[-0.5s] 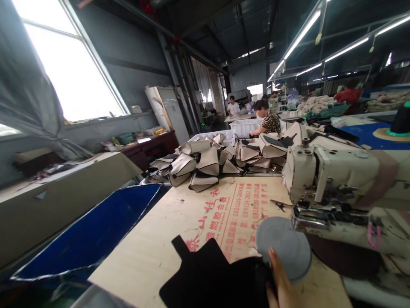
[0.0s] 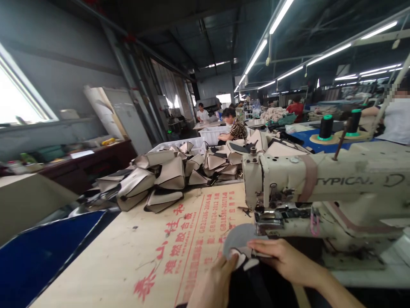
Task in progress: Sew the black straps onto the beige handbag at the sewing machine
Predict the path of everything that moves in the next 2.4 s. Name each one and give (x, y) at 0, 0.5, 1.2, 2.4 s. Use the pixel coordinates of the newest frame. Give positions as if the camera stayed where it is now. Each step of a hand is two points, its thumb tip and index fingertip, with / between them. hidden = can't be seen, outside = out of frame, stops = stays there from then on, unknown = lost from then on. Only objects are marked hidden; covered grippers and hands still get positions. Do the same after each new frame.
beige handbag with black flap: (247, 289) (256, 271) (257, 274) (251, 266)
black strap with gold buckle: (249, 265) (261, 260) (258, 254) (256, 254)
left hand: (223, 277)/(239, 257) (249, 259)/(258, 255) (254, 256)/(262, 246) (248, 243)/(253, 244)
right hand: (263, 263)/(247, 249) (269, 257)/(259, 255) (265, 255)/(271, 267) (257, 241)/(252, 244)

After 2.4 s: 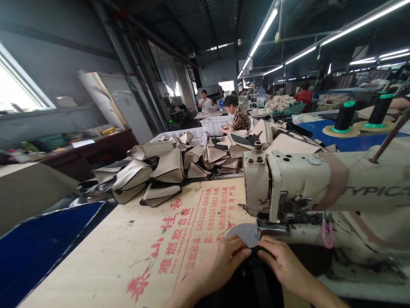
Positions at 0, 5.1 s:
beige handbag with black flap: (250, 286) (212, 240)
black strap with gold buckle: (256, 269) (234, 212)
left hand: (248, 257)/(253, 256) (251, 217)/(253, 218)

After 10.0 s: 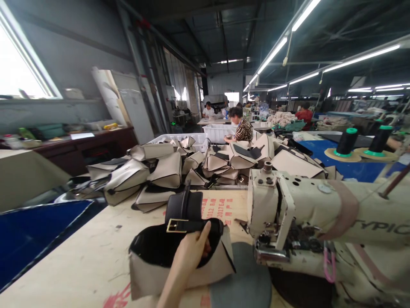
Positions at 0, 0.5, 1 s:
beige handbag with black flap: (179, 255) (178, 257) (145, 257)
black strap with gold buckle: (186, 226) (219, 232) (172, 248)
left hand: (209, 225)/(209, 248) (226, 233)/(219, 225) (182, 256)/(188, 240)

